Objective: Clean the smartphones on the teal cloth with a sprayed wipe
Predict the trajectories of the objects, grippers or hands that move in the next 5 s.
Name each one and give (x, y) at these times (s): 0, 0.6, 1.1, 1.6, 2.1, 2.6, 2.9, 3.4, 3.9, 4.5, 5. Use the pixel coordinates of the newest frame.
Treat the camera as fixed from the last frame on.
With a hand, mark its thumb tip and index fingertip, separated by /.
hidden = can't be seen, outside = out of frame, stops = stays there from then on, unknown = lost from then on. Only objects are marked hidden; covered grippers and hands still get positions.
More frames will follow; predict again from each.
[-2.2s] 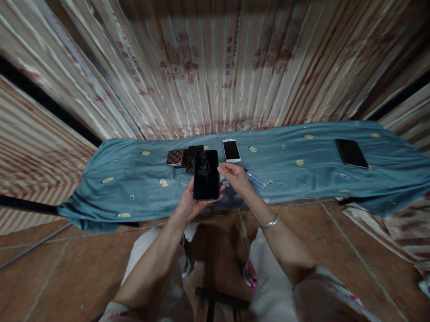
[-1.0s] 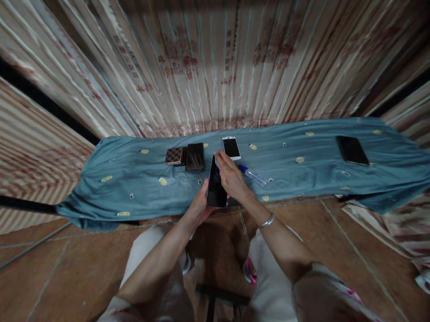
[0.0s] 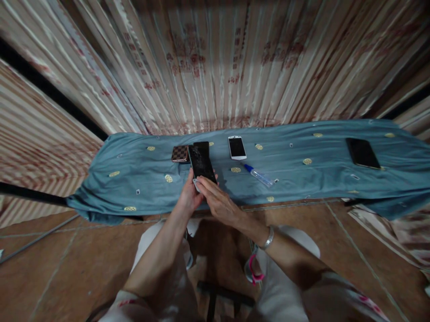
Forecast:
black smartphone with cracked screen: (202, 165) (216, 173) (223, 186) (227, 179) (217, 168) (208, 164) (212, 163) (229, 160) (235, 158) (236, 151) (237, 149)
white wipe: (196, 183) (211, 172) (224, 164) (234, 163) (225, 171) (217, 183) (222, 186) (237, 176) (242, 171) (241, 166) (243, 165)
left hand: (194, 168)/(212, 167) (205, 175)/(217, 172) (216, 179)/(231, 183) (217, 177)/(232, 180) (207, 170)/(220, 167) (198, 164)/(209, 161) (202, 162)/(212, 159) (218, 157)/(231, 156) (224, 154)/(237, 154) (225, 158)/(226, 158) (231, 160)/(229, 157)
right hand: (209, 196)/(196, 181) (219, 183)/(208, 167) (230, 169)/(221, 154) (236, 158)/(233, 151) (226, 165)/(221, 163) (216, 177)/(214, 178) (222, 179)/(222, 183) (239, 172)/(239, 175) (243, 166)/(244, 168) (243, 161)/(244, 163) (244, 161)/(243, 158)

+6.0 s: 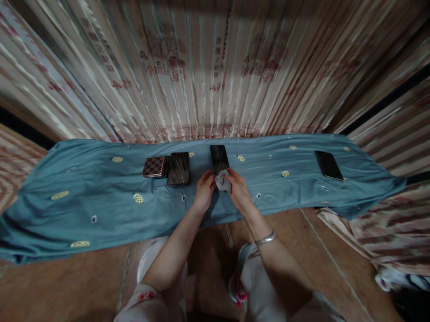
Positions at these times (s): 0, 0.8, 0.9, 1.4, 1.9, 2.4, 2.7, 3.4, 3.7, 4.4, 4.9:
white wipe: (222, 181) (205, 183) (204, 184) (198, 196) (190, 196) (191, 194) (191, 192) (185, 191) (183, 191) (186, 196) (189, 202)
clear spray bottle with blue top: (241, 191) (241, 191) (241, 191) (234, 186) (220, 201) (208, 203) (201, 199) (195, 199) (194, 198) (223, 186) (229, 194)
left hand: (215, 175)/(213, 172) (209, 189)/(205, 184) (208, 190)/(204, 186) (198, 195)/(194, 194) (191, 193)/(190, 193) (195, 198)/(194, 189) (195, 198)/(194, 189) (188, 196)/(187, 187) (186, 197)/(186, 187) (185, 196)/(185, 189) (182, 188)/(188, 193)
right hand: (226, 175)/(226, 169) (209, 192)/(202, 176) (209, 193)/(203, 178) (231, 188)/(230, 178) (213, 188)/(212, 187) (203, 195)/(198, 180) (198, 200)/(192, 183) (193, 204)/(187, 186) (192, 203)/(187, 186) (223, 192)/(221, 179) (197, 189)/(192, 196)

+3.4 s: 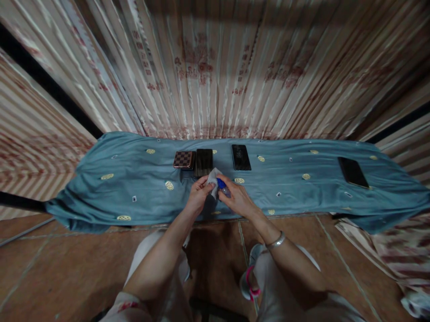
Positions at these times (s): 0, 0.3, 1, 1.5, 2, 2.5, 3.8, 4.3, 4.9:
white wipe: (214, 180) (213, 180) (214, 184) (218, 190) (209, 183) (206, 178) (215, 187) (219, 187) (226, 190)
clear spray bottle with blue top: (224, 188) (222, 187) (245, 181) (254, 187) stops
glossy black smartphone: (204, 161) (204, 161) (204, 161) (204, 161) (204, 161) (203, 160) (205, 174) (207, 175) (200, 175)
left hand: (218, 184)/(215, 177) (217, 184)/(214, 177) (215, 184)/(212, 179) (213, 177)/(216, 182) (198, 172)/(201, 175) (200, 173)/(198, 168) (201, 177)/(200, 180) (204, 180)/(204, 179) (192, 178)/(194, 175)
right hand: (220, 192)/(215, 176) (219, 191)/(215, 177) (244, 187)/(242, 175) (226, 179)/(219, 185) (215, 176)/(214, 181) (209, 172)/(207, 177) (216, 178)/(216, 181) (224, 179)/(225, 182) (226, 181)/(228, 183)

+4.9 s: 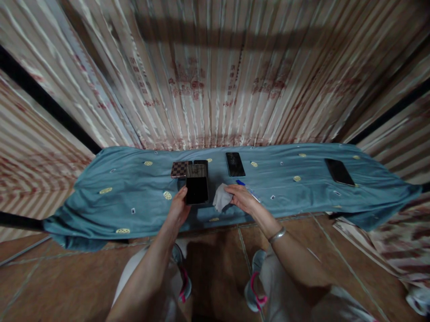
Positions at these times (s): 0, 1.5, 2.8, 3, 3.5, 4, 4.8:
glossy black smartphone: (197, 183) (211, 193) (218, 209) (218, 210) (215, 207) (208, 195) (209, 191)
left hand: (190, 187)/(191, 184) (200, 189)/(205, 195) (210, 201)/(211, 208) (209, 201)/(209, 208) (206, 199)/(210, 205) (198, 192)/(203, 194) (196, 189)/(208, 187)
right hand: (222, 188)/(224, 189) (228, 175)/(227, 177) (226, 181)/(225, 187) (225, 181)/(225, 186) (222, 183)/(220, 181) (223, 184)/(222, 182) (222, 177)/(222, 179)

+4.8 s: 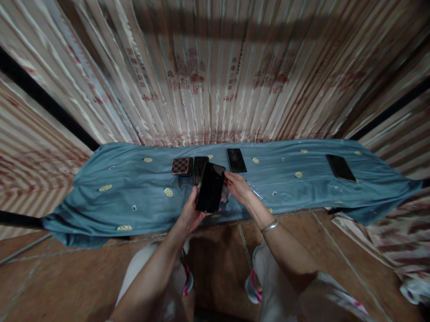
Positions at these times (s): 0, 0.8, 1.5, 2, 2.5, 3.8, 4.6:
white wipe: (224, 197) (224, 198) (239, 192) hidden hidden (226, 189) (227, 178)
glossy black smartphone: (211, 188) (211, 190) (226, 182) (232, 183) (234, 183) (200, 180) (211, 187)
dark teal phone case: hidden hidden (196, 179) (204, 170) (208, 166) hidden (206, 174)
left hand: (197, 186)/(210, 183) (197, 189)/(212, 190) (186, 181)/(197, 177) (199, 169)/(201, 167) (206, 173)/(196, 160) (188, 182)/(204, 179) (200, 186)/(217, 185)
right hand: (224, 173)/(224, 175) (226, 172)/(222, 175) (241, 164)/(244, 174) (249, 166)/(252, 176) (251, 166)/(251, 175) (232, 184)/(225, 174) (231, 178)/(226, 172)

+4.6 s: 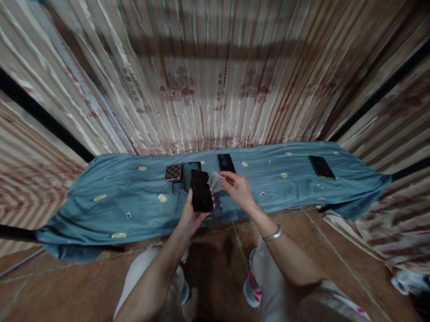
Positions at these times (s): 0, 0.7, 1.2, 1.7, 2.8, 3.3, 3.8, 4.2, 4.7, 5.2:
white wipe: (216, 182) (204, 193) (208, 182) (209, 179) (214, 172) (200, 188) (197, 199) (208, 176) (209, 176) (197, 187)
glossy black smartphone: (202, 191) (204, 185) (211, 196) (213, 202) (210, 195) (201, 188) (204, 185) (209, 201) (197, 200) (187, 195)
left hand: (191, 190)/(207, 189) (194, 188)/(207, 186) (201, 190)/(212, 186) (208, 194)/(216, 196) (199, 193)/(212, 189) (186, 188)/(202, 183) (193, 190)/(204, 192) (208, 197)/(214, 205) (189, 199)/(203, 205) (175, 197)/(182, 187)
right hand: (219, 182)/(215, 176) (211, 208)/(198, 197) (217, 195)/(203, 181) (217, 193)/(204, 179) (219, 182)/(215, 166) (209, 199)/(197, 186) (207, 205)/(192, 195) (216, 184)/(206, 171) (208, 178)/(204, 179) (192, 182)/(196, 185)

